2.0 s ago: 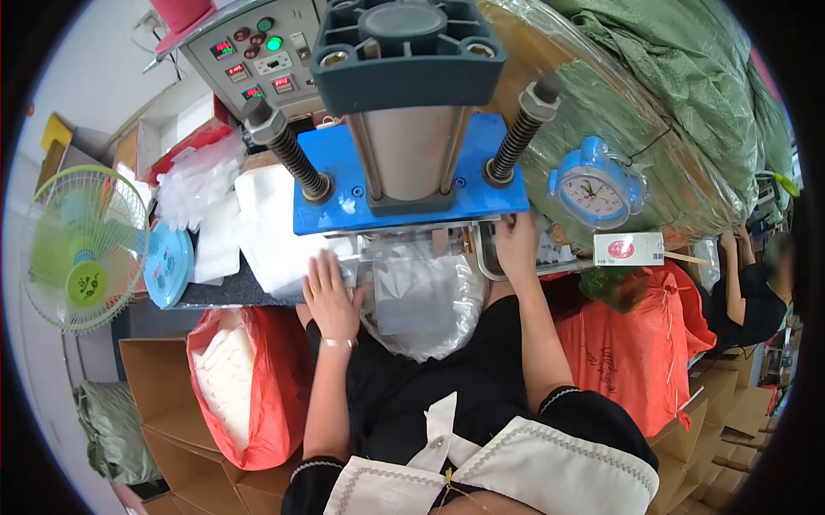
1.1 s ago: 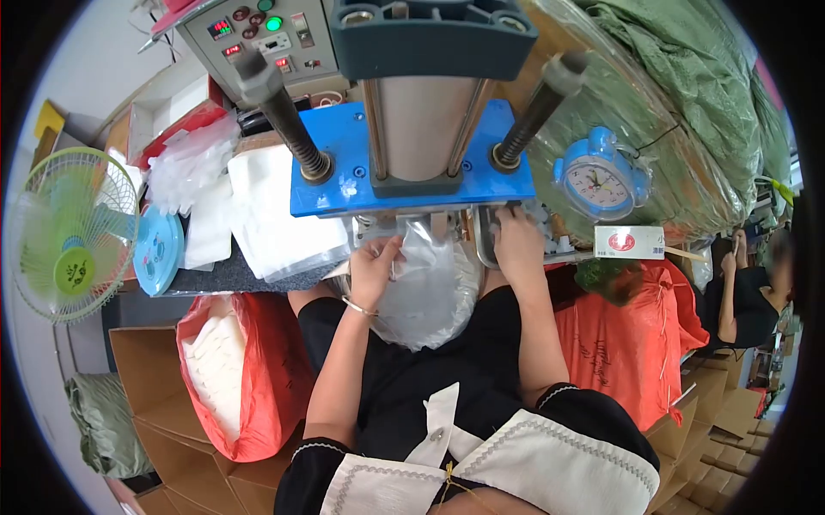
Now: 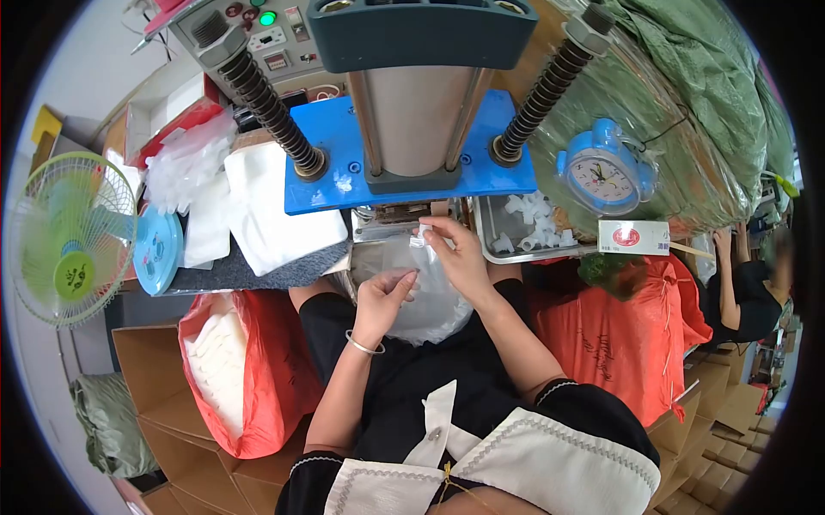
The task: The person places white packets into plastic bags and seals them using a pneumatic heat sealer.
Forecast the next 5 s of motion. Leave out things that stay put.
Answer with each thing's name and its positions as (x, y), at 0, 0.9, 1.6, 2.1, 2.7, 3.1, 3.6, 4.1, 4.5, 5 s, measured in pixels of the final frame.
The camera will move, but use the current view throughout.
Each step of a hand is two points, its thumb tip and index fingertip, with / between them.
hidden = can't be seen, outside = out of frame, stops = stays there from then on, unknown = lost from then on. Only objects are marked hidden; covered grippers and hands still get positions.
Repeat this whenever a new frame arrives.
clear plastic pouch: (419, 278) (405, 260) hidden hidden hidden hidden hidden hidden hidden hidden
clear plastic pouch: hidden (315, 265) (426, 273) (422, 273) (422, 275) (423, 278) (418, 266) (403, 243) (403, 243) hidden
clear plastic pouch: hidden hidden hidden hidden hidden hidden hidden (320, 233) (405, 267) (422, 270)
white plastic spout: hidden (477, 222) (433, 238) (426, 238) (429, 243) (422, 244) (415, 222) hidden hidden hidden
left hand: (413, 276)/(416, 275) (333, 276)/(327, 278) (416, 273)/(413, 277) (417, 271)/(416, 276) (410, 278)/(410, 282) (415, 277)/(417, 277) (404, 255)/(408, 257) (347, 238)/(309, 219) (393, 287)/(380, 287) (411, 275)/(408, 279)
right hand: (425, 235)/(423, 219) (485, 222)/(483, 213) (433, 241)/(431, 228) (421, 242)/(416, 230) (433, 238)/(427, 227) (427, 242)/(422, 232) (452, 237)/(458, 222) (494, 223)/(494, 213) (454, 237)/(447, 220) (443, 232)/(436, 215)

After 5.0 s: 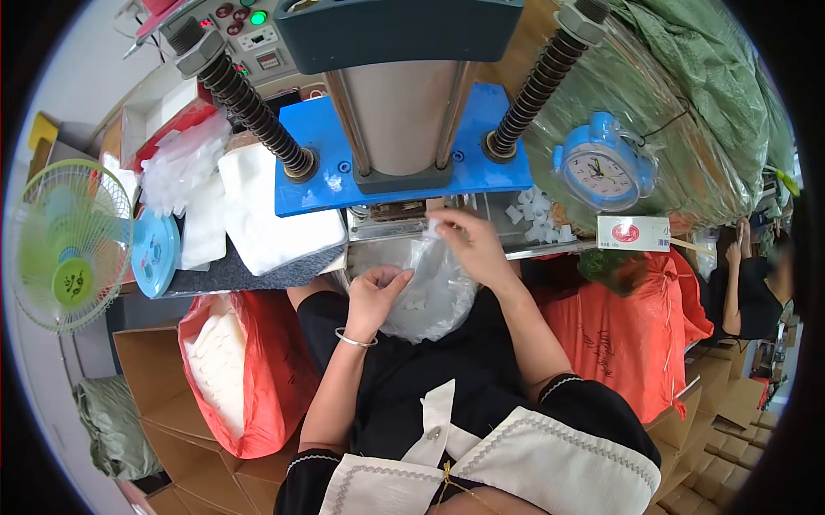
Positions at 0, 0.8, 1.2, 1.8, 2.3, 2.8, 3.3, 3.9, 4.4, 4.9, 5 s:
clear plastic pouch: (418, 268) (403, 257) (403, 257) hidden hidden hidden hidden hidden hidden hidden hidden
clear plastic pouch: hidden (313, 233) (394, 270) (410, 271) (415, 276) (412, 255) (401, 260) hidden hidden hidden hidden
clear plastic pouch: hidden hidden hidden hidden hidden hidden (315, 265) (411, 276) (407, 260) (400, 258) (400, 258)
white plastic spout: hidden hidden (436, 228) (421, 239) (417, 235) hidden hidden hidden hidden hidden hidden
white plastic spout: hidden hidden hidden hidden hidden hidden (495, 211) (419, 243) (399, 212) hidden hidden
left hand: (407, 273)/(405, 278) (348, 242)/(314, 222) (378, 284)/(374, 283) (400, 275)/(399, 278) (404, 271)/(405, 272) (390, 236)/(393, 241) (324, 274)/(319, 279) (409, 277)/(409, 279) (390, 242)/(394, 251) (353, 268)/(330, 243) (343, 272)/(338, 259)
right hand: (438, 229)/(431, 212) (493, 207)/(495, 193) (441, 235)/(434, 210) (427, 238)/(416, 223) (418, 241)/(411, 224) (522, 211)/(527, 198) (496, 206)/(499, 201) (426, 246)/(415, 234) (467, 209)/(471, 195) (509, 203)/(508, 189) (505, 207)/(505, 197)

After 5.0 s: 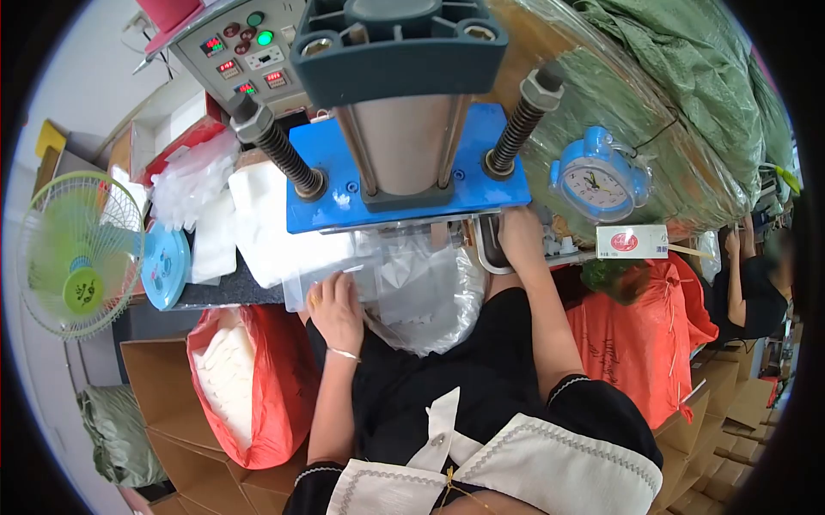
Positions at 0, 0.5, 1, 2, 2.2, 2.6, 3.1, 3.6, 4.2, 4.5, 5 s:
clear plastic pouch: (325, 274) (417, 282) (421, 285) (394, 245) hidden hidden hidden hidden hidden hidden hidden
clear plastic pouch: hidden hidden hidden (407, 274) (417, 287) (411, 267) (406, 273) hidden hidden hidden hidden
clear plastic pouch: hidden hidden hidden hidden hidden hidden (318, 270) (359, 291) (424, 284) (414, 274) (405, 273)
white plastic spout: hidden (435, 254) (421, 242) hidden hidden hidden hidden hidden hidden hidden hidden
white plastic spout: hidden hidden hidden hidden hidden hidden hidden (459, 242) (426, 248) (410, 230) (410, 229)
left hand: (351, 287)/(346, 274) (405, 297)/(398, 299) (411, 283)/(414, 288) (395, 295)/(388, 294) (408, 281)/(408, 290) (390, 256)/(373, 259) (345, 279)/(339, 274) (375, 299)/(369, 299) (412, 287)/(412, 288) (402, 270)/(405, 275) (357, 274)/(329, 251)
right hand: (507, 221)/(507, 212) (440, 246)/(438, 240) (441, 242)/(442, 231) (429, 248)/(426, 232) (419, 248)/(420, 239) (504, 217)/(502, 198) (501, 219)/(502, 207) (469, 247)/(466, 231) (430, 257)/(428, 245) (454, 238)/(457, 224) (496, 208)/(500, 198)

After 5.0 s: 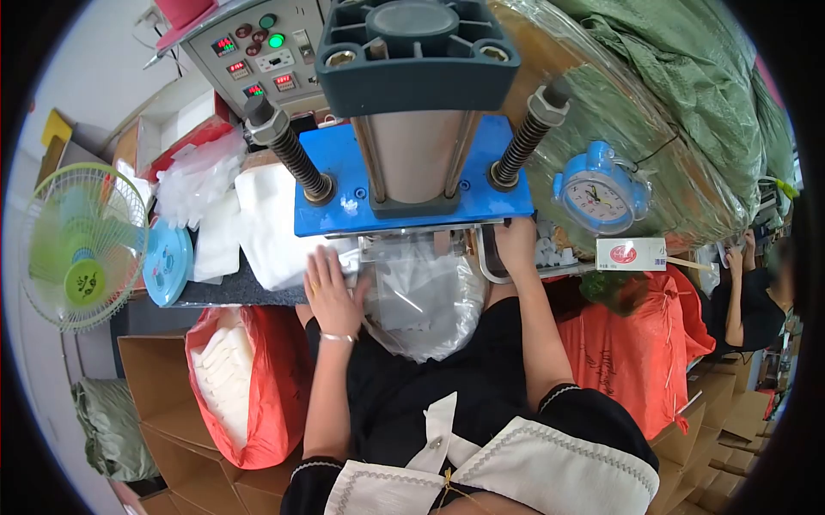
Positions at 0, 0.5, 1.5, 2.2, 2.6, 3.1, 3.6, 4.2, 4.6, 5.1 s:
clear plastic pouch: (325, 260) (412, 297) (411, 279) (411, 279) hidden hidden hidden hidden hidden hidden
clear plastic pouch: hidden (314, 274) (314, 274) (417, 302) (425, 296) (425, 306) (419, 280) (407, 283) hidden hidden
clear plastic pouch: hidden hidden hidden hidden hidden hidden hidden (320, 282) (421, 291) (415, 279)
white plastic spout: hidden (423, 263) hidden (409, 243) hidden hidden hidden hidden hidden hidden
white plastic spout: hidden hidden hidden (417, 270) (431, 275) (432, 284) hidden hidden hidden hidden
white plastic spout: hidden hidden hidden hidden hidden hidden hidden (498, 236) (437, 253) (410, 232)
left hand: (359, 279)/(333, 255) (405, 305)/(393, 303) (383, 278)/(371, 270) (416, 294)/(415, 294) (425, 294)/(421, 297) (428, 298)/(425, 300) (406, 247)/(405, 258) (348, 294)/(340, 278) (410, 305)/(401, 306) (394, 262)/(398, 270)
right hand: (499, 219)/(502, 209) (434, 259)/(423, 247) (493, 220)/(493, 210) (416, 267)/(419, 263) (432, 267)/(437, 261) (429, 275)/(434, 269) (466, 246)/(477, 224) (493, 242)/(499, 230) (443, 249)/(441, 237) (488, 225)/(490, 216)

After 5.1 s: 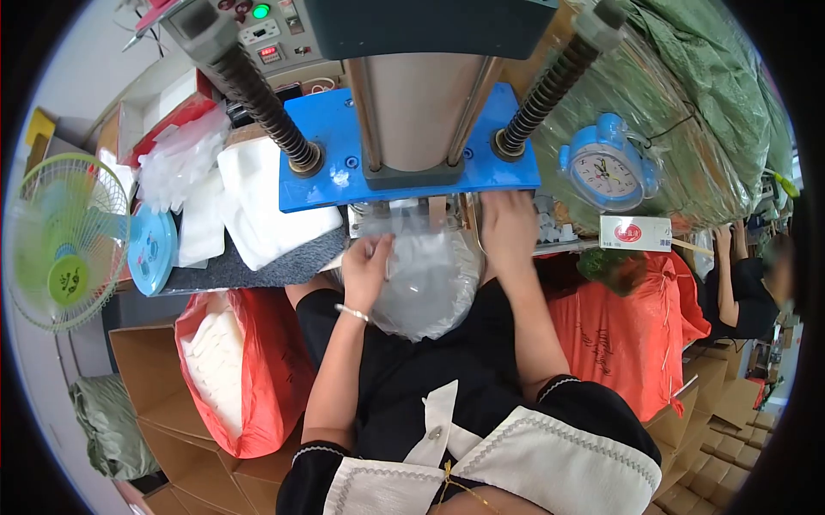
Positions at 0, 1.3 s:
left hand: (387, 237)/(391, 246) (407, 265)/(410, 270)
right hand: (487, 198)/(489, 189) (425, 229)/(419, 215)

